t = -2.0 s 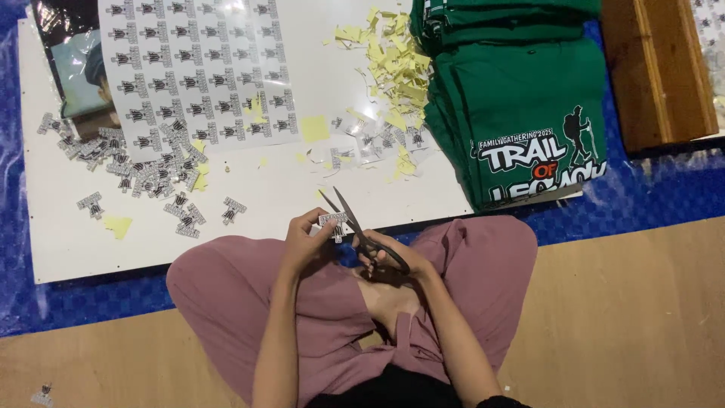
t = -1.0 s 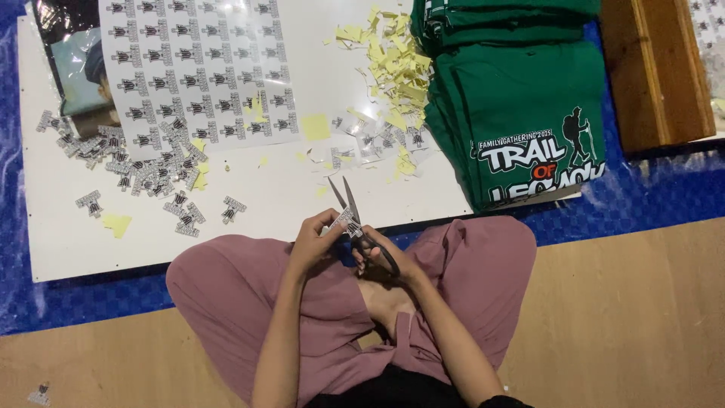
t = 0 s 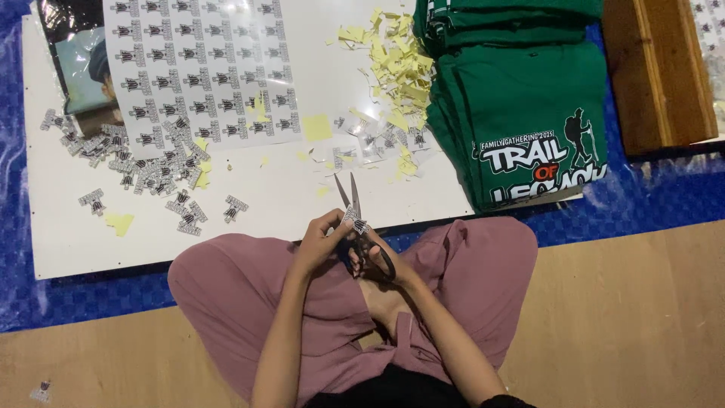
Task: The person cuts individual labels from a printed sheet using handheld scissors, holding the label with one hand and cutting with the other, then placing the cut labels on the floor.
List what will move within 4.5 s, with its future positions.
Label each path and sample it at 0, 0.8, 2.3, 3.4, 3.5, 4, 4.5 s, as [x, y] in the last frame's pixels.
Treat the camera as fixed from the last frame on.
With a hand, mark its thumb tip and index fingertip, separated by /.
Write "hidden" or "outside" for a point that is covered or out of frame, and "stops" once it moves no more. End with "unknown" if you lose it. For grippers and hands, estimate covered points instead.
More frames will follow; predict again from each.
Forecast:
small printed label: [355, 220] [340, 217] stops
left hand: [355, 223]/[352, 231] [339, 213]/[340, 219] [344, 214]/[343, 221] [340, 213]/[340, 221] [340, 213]/[339, 220] [344, 215]/[342, 222] [346, 216]/[344, 223]

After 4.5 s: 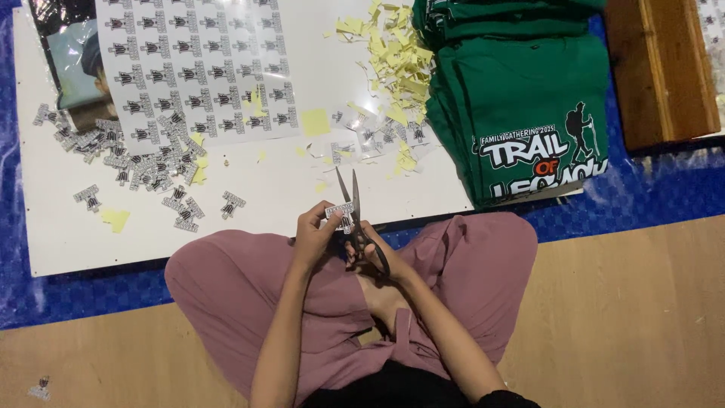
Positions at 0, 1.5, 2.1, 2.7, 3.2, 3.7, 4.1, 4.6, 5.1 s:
black-handled scissors: [357, 224] [377, 209] [411, 202] [427, 211] [404, 221] [378, 225] [370, 235] [372, 238] [376, 232]
small printed label: [341, 214] [340, 211] [372, 223] [380, 237] [354, 209] [357, 204] [351, 213] [353, 217] [357, 214]
left hand: [345, 214]/[343, 220] [344, 211]/[337, 212] [377, 222]/[376, 223] [378, 237]/[385, 232] [358, 213]/[357, 213] [360, 207]/[362, 215] [353, 215]/[357, 226] [356, 219]/[360, 233] [358, 215]/[365, 228]
right hand: [370, 251]/[342, 236] [370, 238]/[365, 211] [381, 214]/[397, 203] [401, 231]/[407, 210] [383, 250]/[386, 219] [369, 255]/[362, 230] [358, 266]/[362, 223] [362, 268]/[361, 224] [368, 256]/[368, 214]

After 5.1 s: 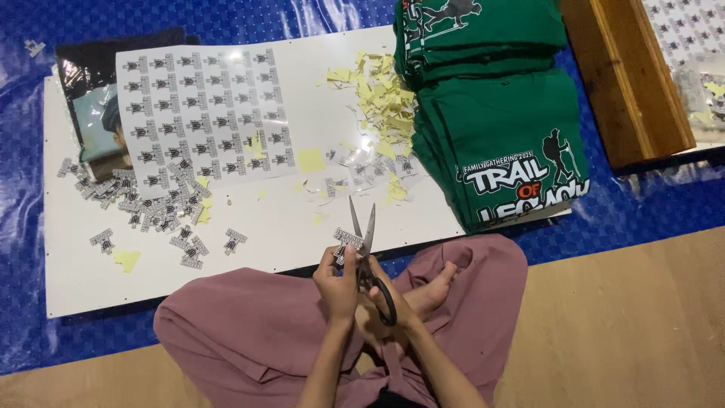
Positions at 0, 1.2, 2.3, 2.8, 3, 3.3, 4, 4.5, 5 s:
black-handled scissors: [366, 260] [348, 263] [341, 256] stops
small printed label: [347, 244] [328, 244] [325, 240] [327, 237] [325, 238] [326, 237] [329, 242] stops
left hand: [348, 244]/[356, 256] [333, 245]/[333, 249] [327, 240]/[329, 248] [329, 238]/[332, 247] [329, 238]/[332, 246] [329, 240]/[333, 247] [333, 242]/[335, 249] [332, 242]/[334, 249] [336, 246]/[334, 257]
right hand: [358, 283]/[359, 243] [343, 286]/[336, 267] [340, 277]/[330, 262] [338, 275]/[331, 257] [338, 276]/[331, 258] [339, 272]/[330, 257] [348, 268]/[336, 261] [350, 269]/[336, 259] [354, 272]/[338, 263]

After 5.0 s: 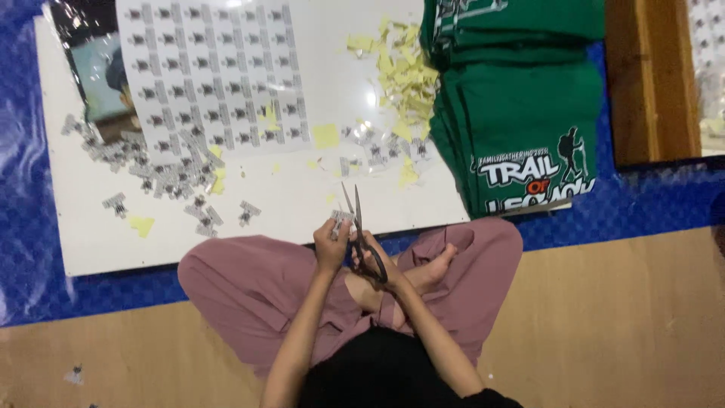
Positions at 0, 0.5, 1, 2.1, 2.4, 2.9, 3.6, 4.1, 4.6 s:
black-handled scissors: [359, 233] [358, 258] [357, 257] [361, 245] stops
small printed label: [340, 221] [340, 242] [339, 238] [338, 219] stops
left hand: [347, 221]/[344, 232] [342, 242]/[344, 247] [341, 238]/[343, 244] [341, 220]/[341, 229] stops
right hand: [366, 253]/[349, 239] [365, 273]/[347, 263] [364, 270]/[346, 261] [366, 261]/[349, 248] stops

